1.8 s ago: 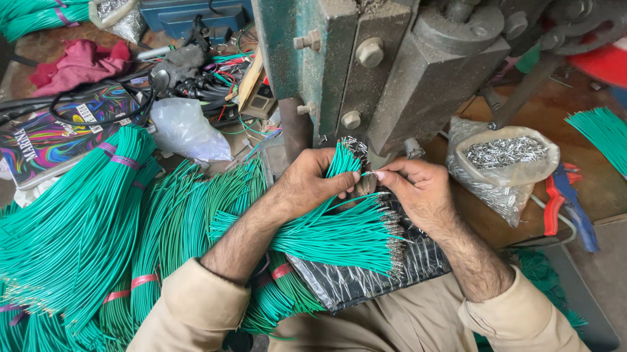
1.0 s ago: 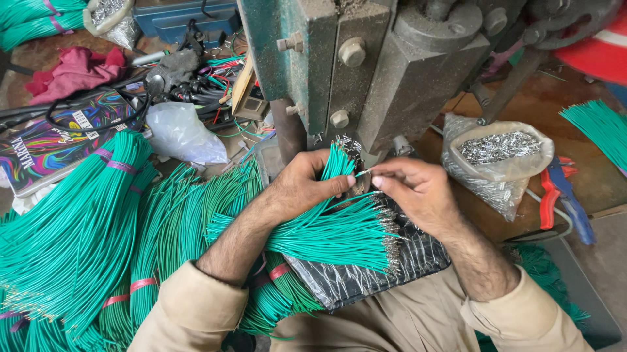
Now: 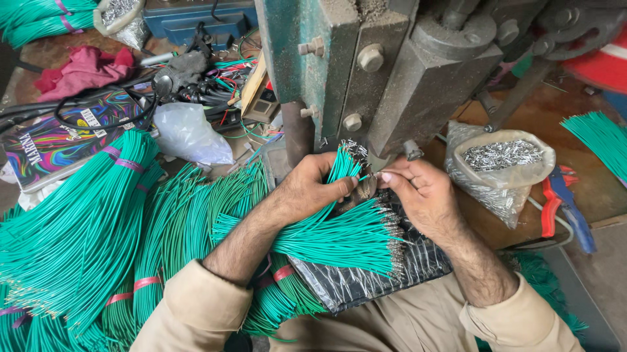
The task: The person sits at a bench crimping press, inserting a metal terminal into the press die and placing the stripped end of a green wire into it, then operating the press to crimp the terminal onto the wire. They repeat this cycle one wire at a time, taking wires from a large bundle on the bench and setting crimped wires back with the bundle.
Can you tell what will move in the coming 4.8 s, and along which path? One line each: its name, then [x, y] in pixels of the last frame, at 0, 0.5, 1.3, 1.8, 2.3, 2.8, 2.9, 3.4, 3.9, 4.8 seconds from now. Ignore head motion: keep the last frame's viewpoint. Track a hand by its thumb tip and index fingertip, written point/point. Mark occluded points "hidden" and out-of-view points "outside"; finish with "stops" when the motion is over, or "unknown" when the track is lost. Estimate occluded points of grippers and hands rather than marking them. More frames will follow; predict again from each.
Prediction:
left hand: [354, 184]/[356, 178] [355, 182]/[354, 182] [359, 186]/[357, 183] [353, 185]/[357, 178] [353, 184]/[355, 181] [360, 195]/[357, 183] [360, 189]/[360, 185] stops
right hand: [389, 178]/[384, 172] [381, 176]/[379, 175] [412, 206]/[412, 196] [389, 178]/[386, 171] [382, 177]/[381, 176] [412, 210]/[406, 200] [415, 218]/[412, 209] [423, 211]/[420, 201] [426, 202]/[421, 189] [416, 183]/[409, 174]

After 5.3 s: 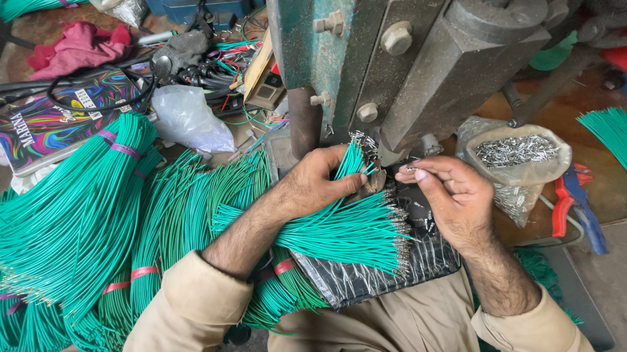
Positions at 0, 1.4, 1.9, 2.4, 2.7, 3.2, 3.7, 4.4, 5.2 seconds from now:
small metal terminal: [409, 169] [380, 167] hidden hidden hidden hidden hidden hidden hidden
small metal terminal: hidden hidden hidden hidden hidden hidden hidden [427, 220] [384, 167]
right hand: [421, 175]/[416, 166] [390, 171]/[387, 168] [389, 171]/[388, 169] [423, 201]/[418, 190] [420, 188]/[416, 185] [393, 170]/[392, 166] [391, 170]/[390, 168] [431, 218]/[427, 208] [394, 171]/[391, 167]

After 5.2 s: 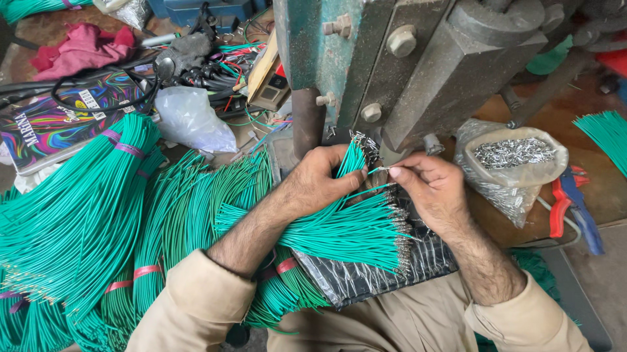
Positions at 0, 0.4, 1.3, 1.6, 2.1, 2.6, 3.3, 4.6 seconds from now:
small metal terminal: [384, 168] [380, 167] [382, 169] [382, 169] [381, 169] [383, 168] [386, 181] hidden

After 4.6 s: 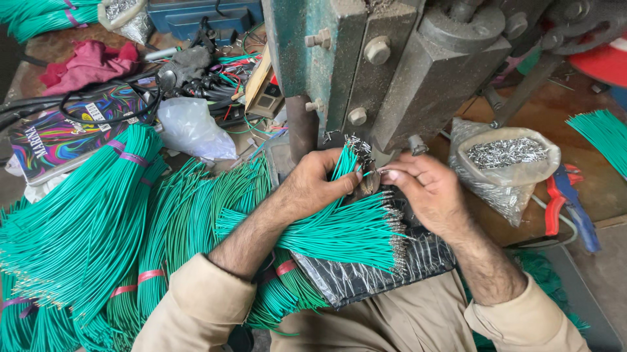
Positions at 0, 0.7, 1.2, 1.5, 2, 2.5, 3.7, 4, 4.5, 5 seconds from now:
right hand: [399, 173]/[392, 165] [385, 178]/[381, 173] [412, 204]/[410, 197] [410, 174]/[406, 169] [385, 175]/[381, 174] [413, 193]/[403, 186] [384, 175]/[380, 173] [382, 175]/[379, 174] [445, 241]/[435, 227] [415, 181]/[409, 171]

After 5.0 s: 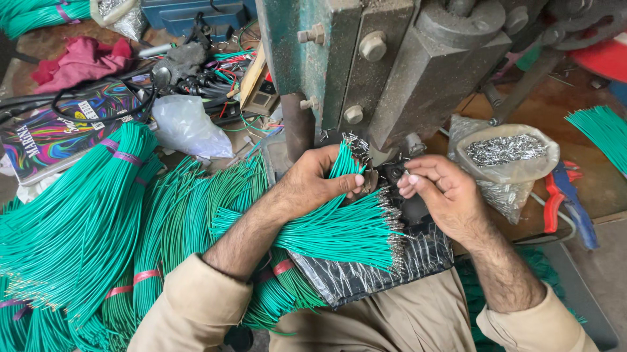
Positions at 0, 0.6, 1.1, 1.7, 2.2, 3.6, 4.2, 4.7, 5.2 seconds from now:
small metal terminal: [407, 173] [374, 170] [375, 169] [380, 169] [384, 167] [374, 168] hidden hidden hidden
right hand: [414, 179]/[407, 169] [384, 171]/[381, 170] [384, 174]/[381, 171] [389, 174]/[386, 168] [395, 163]/[388, 161] [381, 171]/[378, 168] [502, 159]/[504, 143] [489, 159]/[484, 150] [433, 211]/[428, 204]

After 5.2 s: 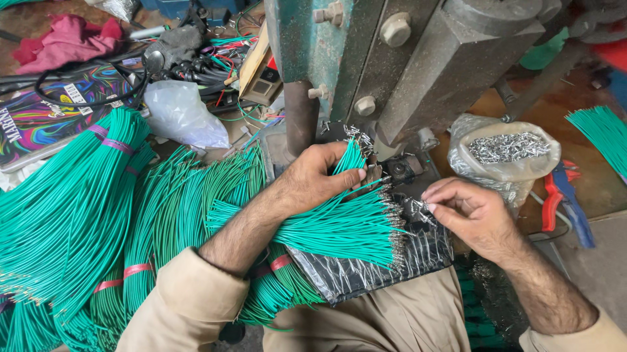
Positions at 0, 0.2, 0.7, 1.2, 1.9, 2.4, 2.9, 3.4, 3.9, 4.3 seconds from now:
small metal terminal: hidden hidden [382, 164] [373, 164] [385, 177] hidden hidden hidden hidden hidden
right hand: [431, 208]/[426, 200] [436, 190]/[426, 181] [392, 166]/[389, 162] [383, 166]/[380, 164] [405, 182]/[396, 174] [415, 174]/[412, 169] [386, 165]/[383, 163] [380, 168]/[378, 166] [390, 174]/[385, 168] [418, 203]/[420, 196]

